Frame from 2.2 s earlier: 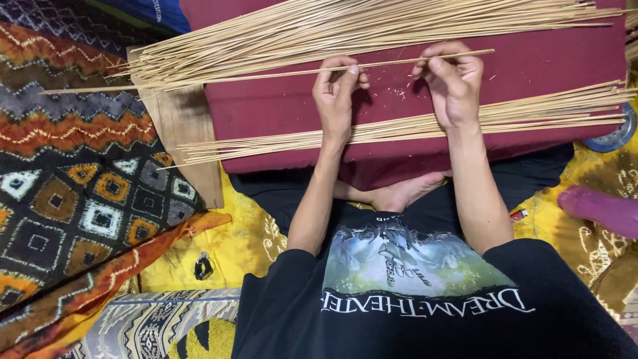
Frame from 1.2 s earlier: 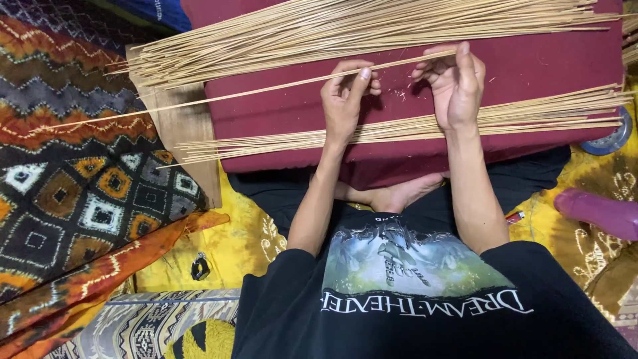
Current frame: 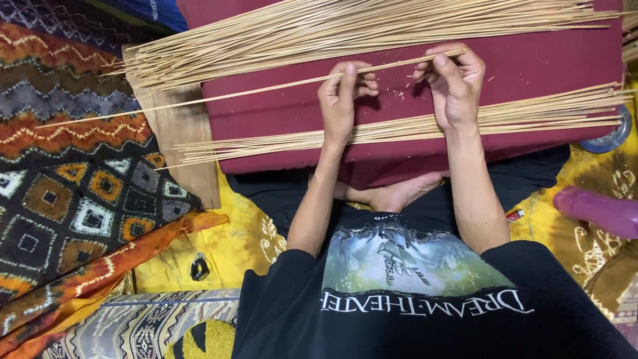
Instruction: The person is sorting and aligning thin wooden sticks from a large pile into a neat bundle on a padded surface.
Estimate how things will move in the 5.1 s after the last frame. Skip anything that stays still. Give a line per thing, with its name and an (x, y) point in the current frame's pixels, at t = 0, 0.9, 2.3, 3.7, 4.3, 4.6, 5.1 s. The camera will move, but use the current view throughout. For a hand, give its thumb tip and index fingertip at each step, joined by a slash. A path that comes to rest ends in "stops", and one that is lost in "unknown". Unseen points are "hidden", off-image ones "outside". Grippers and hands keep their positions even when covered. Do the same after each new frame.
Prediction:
thin wooden stick: (249, 92) (244, 90) (266, 88) (335, 82) (357, 63) (389, 67) (416, 64)
left hand: (352, 68)/(369, 66) (370, 75)/(369, 64) (377, 79)/(378, 68) (377, 80)/(378, 67) (348, 68)/(350, 58) (370, 74)/(372, 64) (373, 77)/(372, 65)
right hand: (437, 59)/(435, 52) (439, 61)/(439, 51) (422, 69)/(419, 60) (424, 68)/(425, 60) (454, 49)/(452, 44) (428, 63)/(428, 56) (431, 63)/(433, 54)

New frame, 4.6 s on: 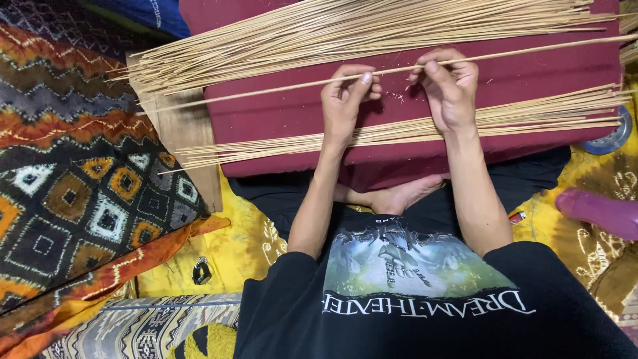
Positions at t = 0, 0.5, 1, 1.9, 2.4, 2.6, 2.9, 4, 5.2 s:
thin wooden stick: (389, 72) (415, 68) (401, 57) (467, 55) (489, 49) (512, 51) (526, 52) (555, 57) (435, 58)
left hand: (370, 79)/(371, 69) (373, 81)/(372, 70) (333, 71)/(336, 62) (366, 76)/(368, 67) (345, 69)/(349, 60) (380, 84)/(385, 75) (342, 69)/(354, 62) (311, 78)/(347, 60) (330, 70)/(336, 63)
right hand: (427, 67)/(427, 60) (429, 68)/(432, 59) (467, 47)/(464, 42) (437, 62)/(438, 55) (452, 52)/(451, 47) (421, 71)/(421, 64) (441, 58)/(442, 51) (434, 61)/(433, 56) (442, 58)/(442, 51)

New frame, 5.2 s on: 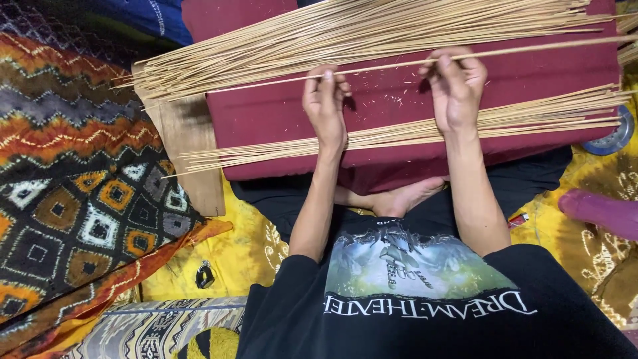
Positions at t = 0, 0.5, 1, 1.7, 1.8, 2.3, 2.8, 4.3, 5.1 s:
thin wooden stick: (434, 61) (409, 59) (364, 67) (309, 78) (308, 81) (265, 88) (249, 97) (232, 99) (219, 103)
left hand: (329, 75)/(335, 67) (318, 78)/(319, 69) (320, 76)/(318, 67) (331, 75)/(330, 67) (342, 77)/(342, 68) (334, 77)/(333, 69) (351, 80)/(350, 70) (359, 86)/(361, 72) (374, 86)/(374, 76)
right hand: (440, 60)/(440, 54) (462, 51)/(456, 47) (468, 49)/(462, 46) (471, 48)/(463, 47) (451, 56)/(449, 52) (465, 50)/(458, 47) (444, 61)/(447, 53) (425, 71)/(424, 62) (416, 77)/(418, 67)

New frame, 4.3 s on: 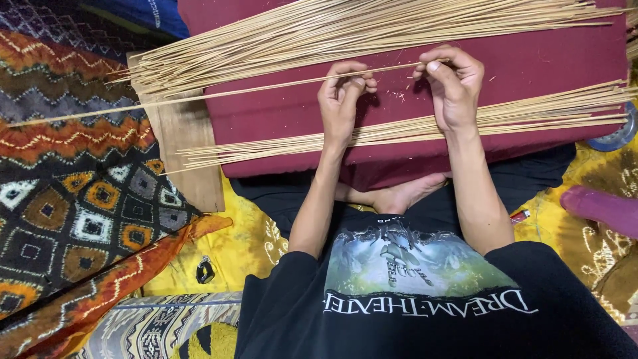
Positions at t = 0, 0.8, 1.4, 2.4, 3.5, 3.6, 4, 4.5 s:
thin wooden stick: (231, 94) (218, 97) (245, 76) (407, 113) hidden hidden hidden hidden
small bundle of wooden sticks: (409, 130) (409, 130) (409, 130) (409, 130) (406, 119) (405, 118) (404, 115) (402, 109)
left hand: (361, 81)/(363, 66) (376, 81)/(377, 70) (370, 71)/(369, 60) (259, 142)/(252, 141) (323, 143)/(325, 126) (321, 143)/(325, 127) (326, 142)/(320, 120) (380, 70)/(383, 57)
right hand: (428, 65)/(428, 56) (419, 72)/(422, 61) (420, 66)/(419, 56) (582, 113)/(608, 88) (483, 125)/(488, 94) (488, 122)/(493, 96) (505, 88)/(512, 93) (460, 23)/(464, 20)

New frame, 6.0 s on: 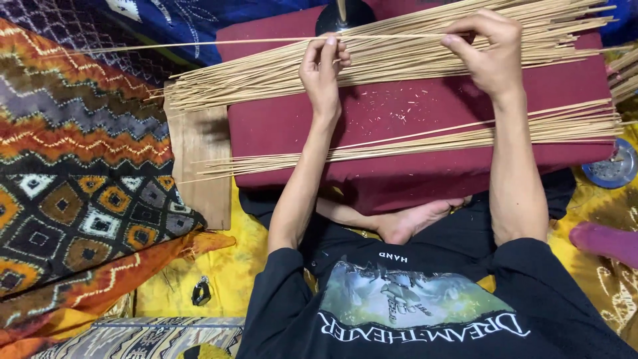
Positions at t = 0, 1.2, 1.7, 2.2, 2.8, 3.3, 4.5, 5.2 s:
thin wooden stick: (254, 41) (272, 77) (276, 78) (281, 74) (293, 77) (299, 77) (303, 74) (323, 70)
left hand: (330, 42)/(338, 38) (362, 63)/(364, 53) (359, 61)/(366, 53) (345, 62)/(350, 54) (347, 66)/(353, 59) (354, 68)/(357, 59) (358, 66)/(362, 58) (360, 67)/(362, 58)
right hand: (442, 41)/(446, 33) (438, 55)/(441, 43) (457, 45)/(450, 40) (479, 41)/(459, 37) (484, 41)/(455, 39) (447, 47)/(442, 42) (430, 50)/(430, 43) (434, 49)/(435, 41)

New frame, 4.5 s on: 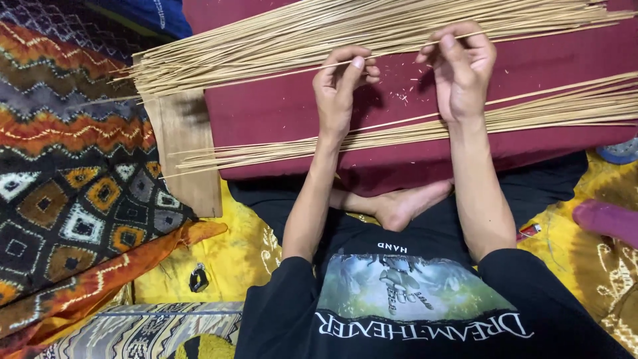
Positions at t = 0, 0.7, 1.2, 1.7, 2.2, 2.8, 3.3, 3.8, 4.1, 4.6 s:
thin wooden stick: (297, 71) (320, 66) (387, 56) (424, 51) (424, 54) (456, 42) (490, 33) (519, 42) (506, 46) (518, 38)
left hand: (361, 61)/(366, 51) (363, 62)/(366, 51) (371, 64)/(376, 52) (373, 67)/(377, 56) (377, 68)/(381, 57) (364, 62)/(369, 51) (352, 57)/(354, 46) (339, 63)/(344, 56) (368, 65)/(375, 55) (358, 62)/(361, 51)
right hand: (445, 41)/(445, 32) (450, 39)/(451, 30) (429, 49)/(432, 41) (425, 52)/(427, 43) (424, 55)/(425, 47) (436, 47)/(439, 39) (440, 41)/(443, 32) (415, 60)/(411, 50) (419, 59)/(417, 52) (438, 47)/(438, 40)

